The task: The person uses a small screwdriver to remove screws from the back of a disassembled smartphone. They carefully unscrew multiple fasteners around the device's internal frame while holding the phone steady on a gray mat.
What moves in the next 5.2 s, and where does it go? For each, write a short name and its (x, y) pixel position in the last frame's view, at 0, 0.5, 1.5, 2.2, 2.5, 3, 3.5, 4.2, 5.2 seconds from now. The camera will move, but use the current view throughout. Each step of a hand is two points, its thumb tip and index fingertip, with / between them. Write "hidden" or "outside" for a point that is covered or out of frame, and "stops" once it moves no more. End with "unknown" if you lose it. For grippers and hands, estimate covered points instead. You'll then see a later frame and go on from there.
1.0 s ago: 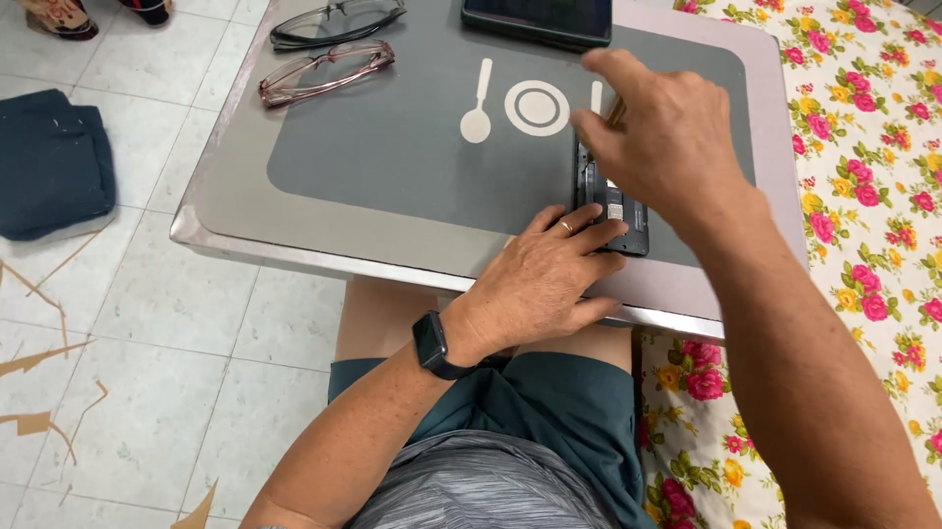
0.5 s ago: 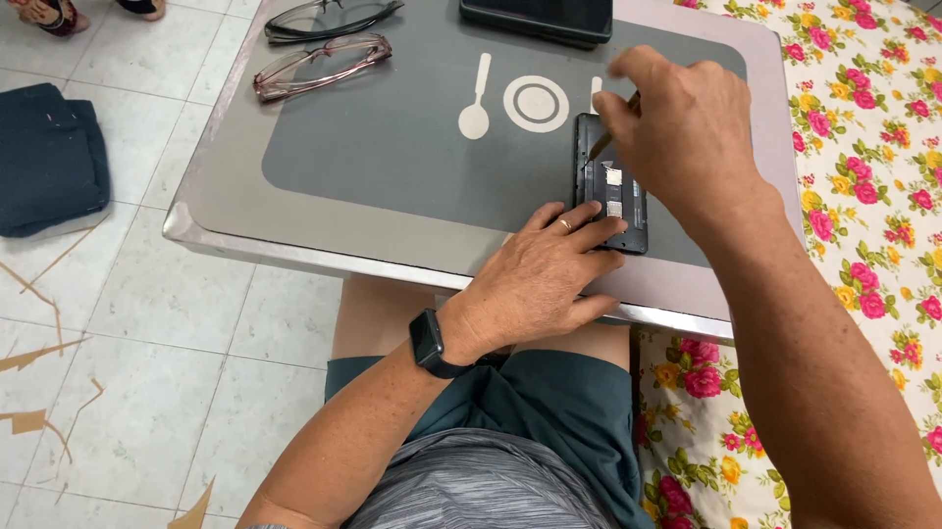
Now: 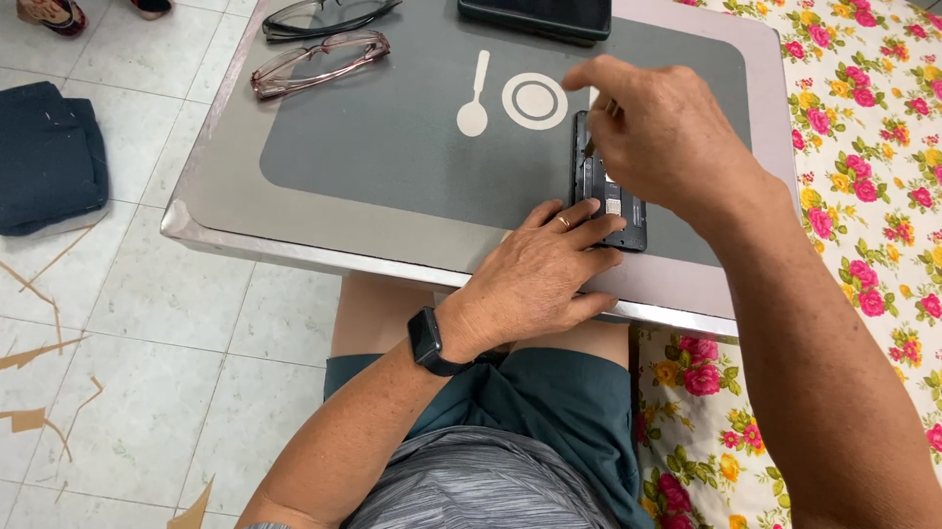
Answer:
black smartphone with back cover removed: (609, 182) (607, 181) (607, 177) (604, 178) (605, 177) (606, 175) (606, 173) (602, 158) (606, 159)
right hand: (614, 111)/(569, 85) (608, 102)/(574, 72) (615, 80)/(594, 72) (616, 87)/(583, 66) (631, 94)/(583, 70) (629, 101)/(581, 73) (601, 103)/(587, 74) (615, 94)/(598, 77) (616, 110)/(581, 90)

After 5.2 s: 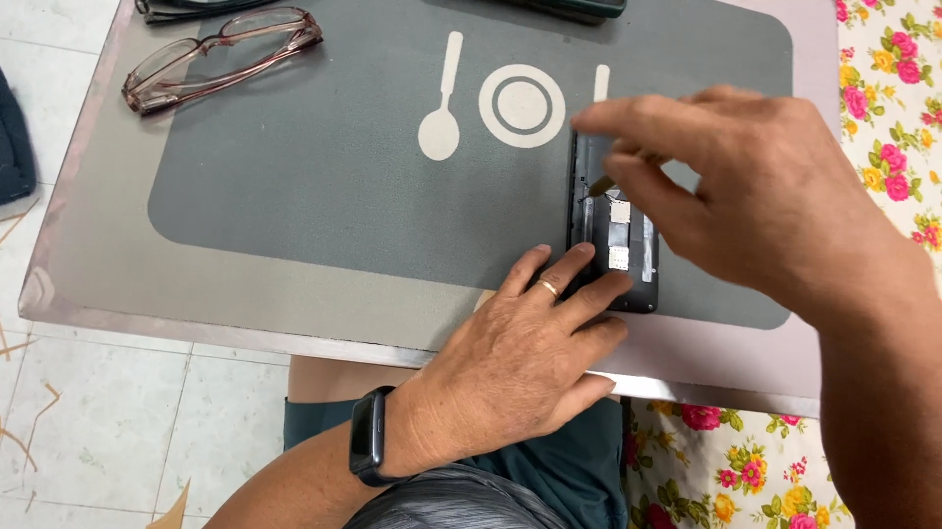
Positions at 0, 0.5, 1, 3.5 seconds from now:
black smartphone with back cover removed: (614, 219) (615, 224) (614, 231) (638, 244)
right hand: (631, 152)/(583, 124) (613, 151)/(585, 105) (627, 136)/(593, 106) (622, 151)/(602, 116)

